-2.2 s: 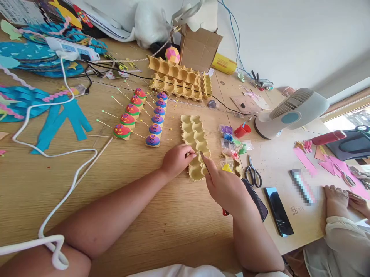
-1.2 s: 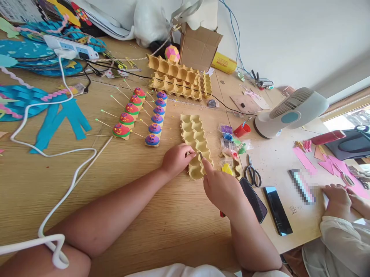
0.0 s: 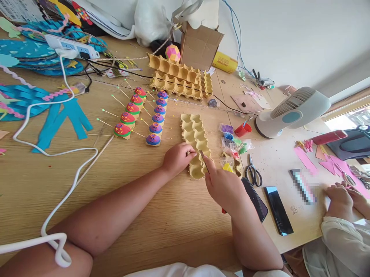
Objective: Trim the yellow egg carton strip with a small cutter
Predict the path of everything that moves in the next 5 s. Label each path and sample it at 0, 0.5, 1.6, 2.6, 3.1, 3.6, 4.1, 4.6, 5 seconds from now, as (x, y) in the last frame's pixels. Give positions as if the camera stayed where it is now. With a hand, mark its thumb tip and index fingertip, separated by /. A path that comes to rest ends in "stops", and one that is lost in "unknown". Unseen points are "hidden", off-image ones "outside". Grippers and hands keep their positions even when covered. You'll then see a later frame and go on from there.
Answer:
red-handled craft cutter: (205, 164) (203, 163) (208, 165) (203, 160) (202, 159) (201, 157) (201, 156) (202, 157) (215, 153)
right hand: (209, 174)/(206, 158) (208, 174)/(205, 158) (211, 174)/(207, 158) (205, 170)/(204, 154) (205, 168)/(203, 153) (205, 167)/(204, 152) (204, 166)/(203, 152) (204, 164)/(202, 151) (215, 157)/(214, 142)

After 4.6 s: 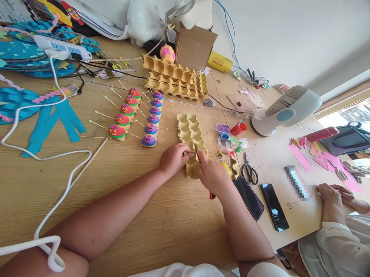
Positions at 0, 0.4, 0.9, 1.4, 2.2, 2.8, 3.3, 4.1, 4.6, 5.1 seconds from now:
red-handled craft cutter: (198, 156) (211, 152) (205, 159) (198, 157) (199, 157) (199, 158) (197, 159) (197, 156) (196, 156) (203, 161)
right hand: (200, 164)/(199, 150) (210, 157)/(210, 142) (209, 168)/(204, 149) (199, 167)/(199, 149) (201, 167)/(200, 148) (201, 167)/(200, 150) (200, 168)/(199, 150) (200, 167)/(199, 149) (199, 165)/(198, 147) (207, 167)/(201, 149)

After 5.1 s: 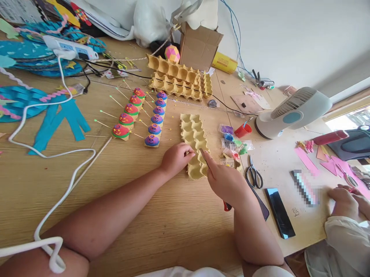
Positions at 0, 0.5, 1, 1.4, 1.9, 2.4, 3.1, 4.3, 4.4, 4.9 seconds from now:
right hand: (210, 169)/(205, 151) (209, 172)/(207, 154) (208, 173)/(205, 154) (208, 175)/(203, 155) (210, 179)/(204, 159) (207, 173)/(204, 154) stops

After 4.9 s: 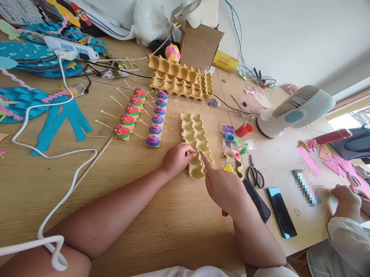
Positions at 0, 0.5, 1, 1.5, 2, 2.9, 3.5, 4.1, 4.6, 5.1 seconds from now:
right hand: (209, 175)/(205, 155) (208, 174)/(205, 154) (206, 174)/(204, 155) (207, 175)/(204, 156) (209, 176)/(205, 156) (206, 170)/(204, 151) (205, 171)/(204, 152) (206, 171)/(204, 152) (206, 167)/(204, 149) (214, 169)/(211, 156)

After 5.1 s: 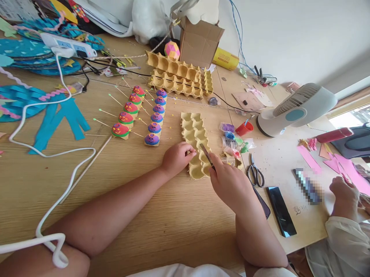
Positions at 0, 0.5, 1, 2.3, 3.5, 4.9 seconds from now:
right hand: (213, 168)/(211, 155) (211, 169)/(212, 170) (208, 168)/(211, 171) (208, 170)/(211, 172) (207, 167)/(209, 169) (215, 176)/(217, 180)

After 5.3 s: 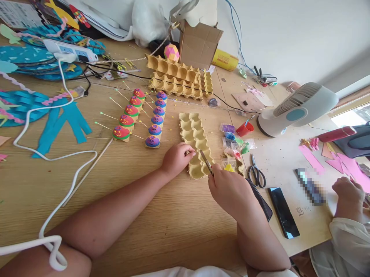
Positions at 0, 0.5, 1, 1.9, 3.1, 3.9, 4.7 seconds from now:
red-handled craft cutter: (208, 165) (207, 163) (207, 164) (205, 162) (202, 157) stops
right hand: (213, 174)/(215, 177) (213, 175)/(215, 175) (211, 174)/(213, 175) (209, 172)/(211, 176) (207, 170)/(208, 171) (206, 168)/(208, 169) (208, 170)/(210, 171)

